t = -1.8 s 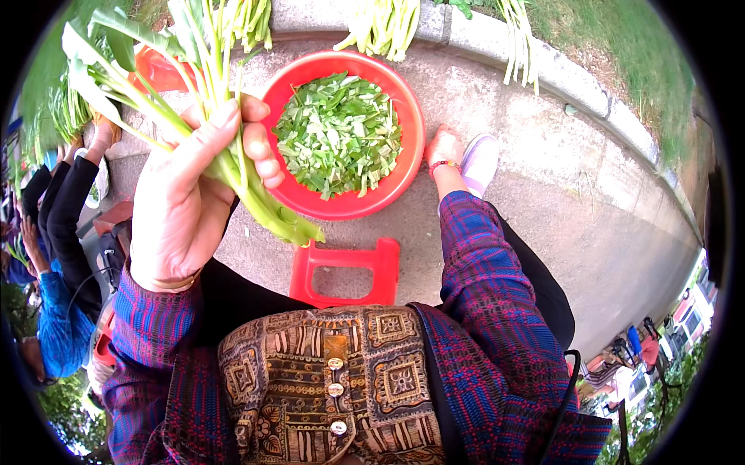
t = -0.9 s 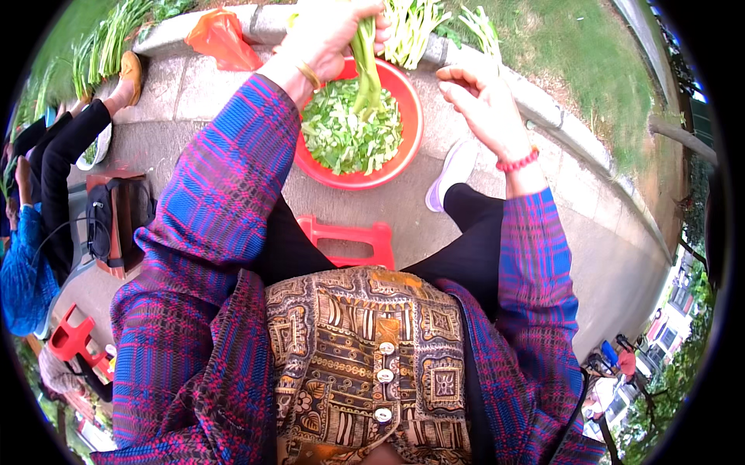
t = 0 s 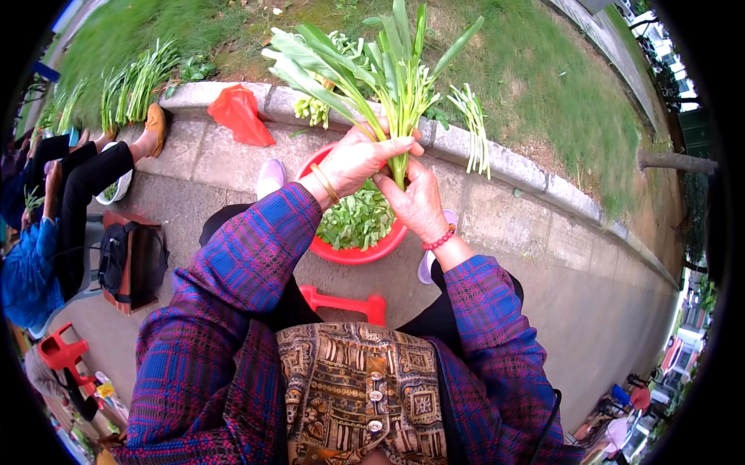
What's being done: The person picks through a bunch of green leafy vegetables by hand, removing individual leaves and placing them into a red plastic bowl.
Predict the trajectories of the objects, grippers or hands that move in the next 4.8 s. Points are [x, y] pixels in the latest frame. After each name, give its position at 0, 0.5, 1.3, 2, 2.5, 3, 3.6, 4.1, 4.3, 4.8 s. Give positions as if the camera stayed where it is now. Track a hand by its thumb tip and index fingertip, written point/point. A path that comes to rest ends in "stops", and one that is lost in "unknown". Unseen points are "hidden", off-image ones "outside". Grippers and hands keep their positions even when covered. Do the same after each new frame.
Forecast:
bunch of green leafy vegetables: [393, 110] [398, 115] [357, 112] [422, 122] [418, 120] [409, 119] [401, 124] [417, 122] [419, 120] [405, 127]
left hand: [411, 140]/[418, 136] [409, 147]/[412, 130] [383, 121]/[384, 113] [393, 152]/[392, 149] [396, 137]/[396, 131] [382, 115]/[383, 107] [387, 118]/[387, 112] [371, 111]/[373, 107] [361, 106]/[360, 101] [370, 116]/[372, 100]
right hand: [381, 176]/[383, 168] [393, 166]/[390, 159] [382, 189]/[389, 169] [410, 166]/[410, 159] [426, 161]/[429, 159] [433, 165]/[439, 162] [434, 168]/[440, 166] [441, 165]/[446, 164] stops

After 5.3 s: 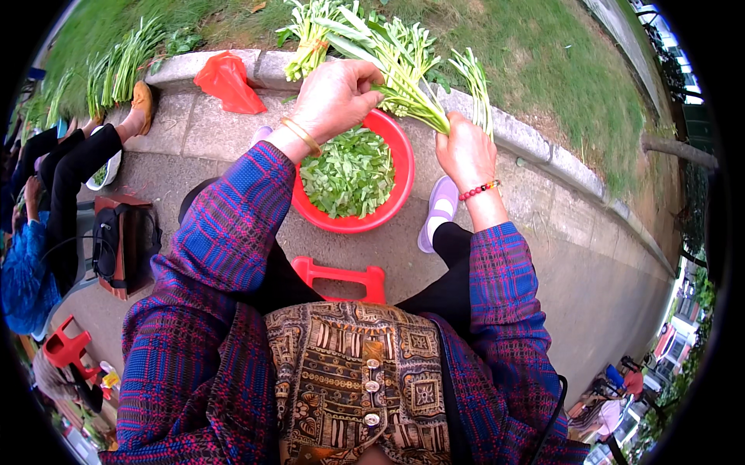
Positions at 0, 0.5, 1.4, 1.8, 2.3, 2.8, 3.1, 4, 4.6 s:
bunch of green leafy vegetables: [404, 87] [399, 90] [441, 75] [462, 61] [434, 75] [421, 81] [423, 78] [410, 74] [431, 116]
left hand: [374, 97]/[375, 85] [368, 93]/[365, 88] [344, 138]/[339, 122] outside/[461, 462] outside/[443, 459] outside/[381, 464] outside/[354, 458] [128, 399]/[120, 313] unknown
right hand: [446, 132]/[453, 128] [446, 132]/[451, 129] [470, 117]/[474, 113] [468, 111]/[474, 110] [448, 121]/[456, 121] [440, 128]/[450, 127] [441, 132]/[450, 132] [435, 115]/[440, 115] [439, 125]/[438, 118]

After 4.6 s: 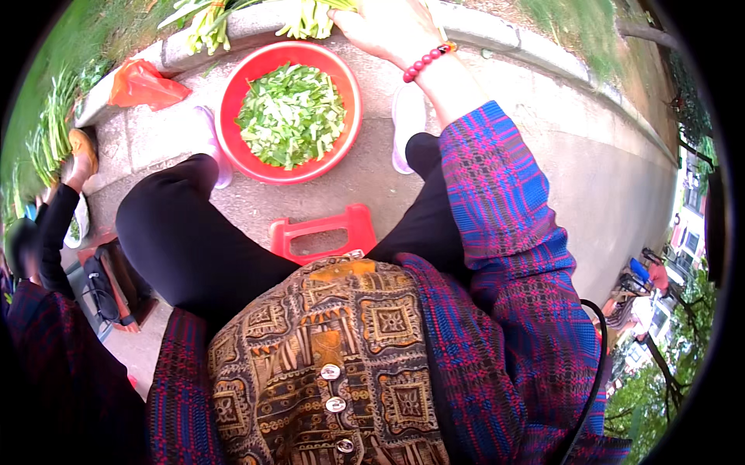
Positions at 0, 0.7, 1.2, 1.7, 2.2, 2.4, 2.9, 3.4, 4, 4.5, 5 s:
bunch of green leafy vegetables: [332, 6] outside outside [264, 6] outside outside outside outside outside outside outside
right hand: [344, 11]/[345, 6] [340, 9]/[349, 3] [333, 19]/[347, 14] [332, 32]/[345, 27] [339, 2]/[349, 1] outside [283, 33]/[291, 45] [253, 65]/[258, 56] [266, 53]/[272, 62] [281, 41]/[288, 47] [282, 38]/[289, 44]

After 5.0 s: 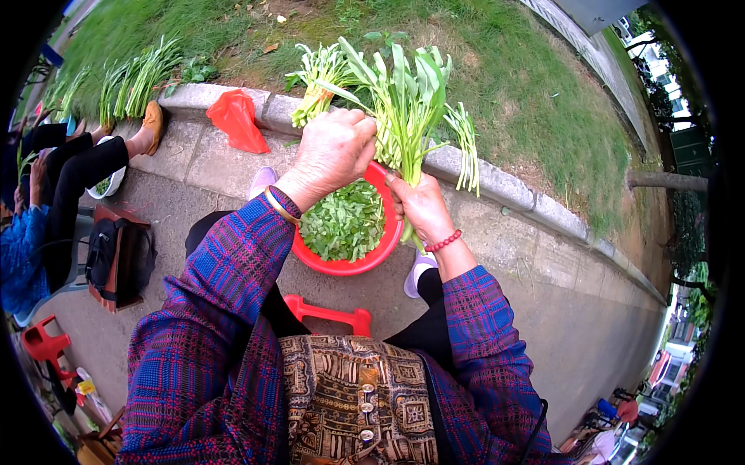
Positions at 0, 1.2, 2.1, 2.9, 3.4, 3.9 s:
bunch of green leafy vegetables: [409, 137] [379, 134] [395, 151] [392, 155] [378, 147] [378, 140]
left hand: [371, 139]/[366, 136] [398, 152]/[403, 157] [404, 178]/[404, 185] [405, 182]/[404, 186] [394, 164]/[403, 158] [388, 143]/[406, 146]
right hand: [389, 177]/[391, 183] [387, 188]/[384, 187] [429, 159]/[428, 164] [437, 152]/[438, 163] [386, 201]/[380, 196] [369, 206]/[366, 217]

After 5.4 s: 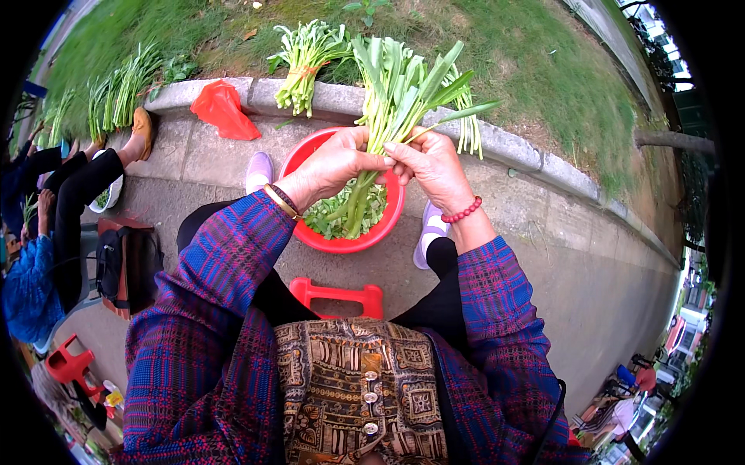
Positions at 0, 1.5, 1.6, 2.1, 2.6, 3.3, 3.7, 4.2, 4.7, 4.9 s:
bunch of green leafy vegetables: [388, 130] [363, 111] [363, 111] [367, 115] [380, 123] [368, 129] [368, 132] [365, 128] [352, 117] [366, 117]
left hand: [391, 161]/[401, 147] [366, 141]/[372, 129] [364, 141]/[371, 128] [367, 147]/[375, 133] [376, 154]/[384, 143] [358, 166]/[374, 143] [359, 168]/[377, 144] [359, 165]/[372, 148] [369, 131]/[370, 118] [380, 138]/[381, 125]
right hand: [387, 144]/[384, 142] [503, 113]/[490, 109] [496, 116]/[484, 114] [473, 125]/[468, 128] [494, 110]/[491, 108] [453, 126]/[438, 123] [443, 130]/[439, 131] [432, 141]/[421, 141] [354, 183]/[359, 150] [349, 182]/[352, 162]

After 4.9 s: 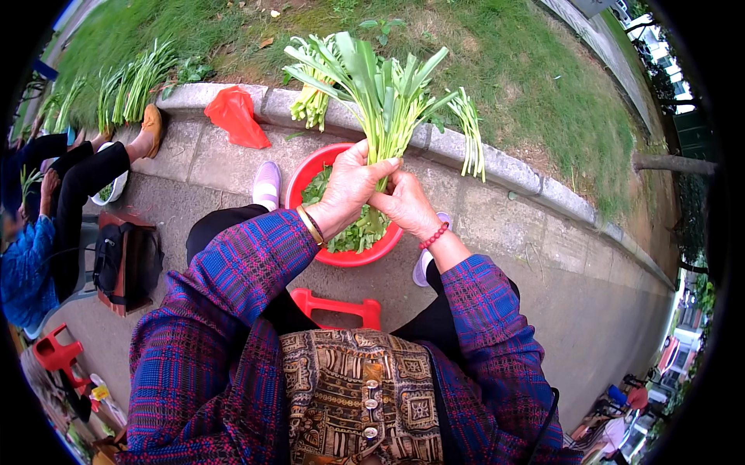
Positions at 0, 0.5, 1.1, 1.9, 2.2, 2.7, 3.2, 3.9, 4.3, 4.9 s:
bunch of green leafy vegetables: [383, 137] [399, 146] [417, 146] [424, 137] [420, 138] [408, 141] [406, 151] [413, 150] [416, 152] [421, 154]
left hand: [395, 158]/[397, 145] [412, 180]/[413, 166] [379, 127]/[380, 110] [334, 84]/[339, 83] [317, 57]/[318, 49] [330, 67]/[332, 61] [320, 80]/[319, 78] [328, 80]/[335, 77] [326, 80]/[327, 81] [316, 79]/[316, 77]
right hand: [361, 198]/[365, 179] [380, 185]/[374, 184] [401, 185]/[390, 182] [424, 187]/[408, 188] [420, 193]/[405, 194] [412, 197]/[398, 199] [405, 192]/[396, 192] [405, 192]/[398, 191] [407, 190]/[401, 190] [410, 186]/[407, 187]

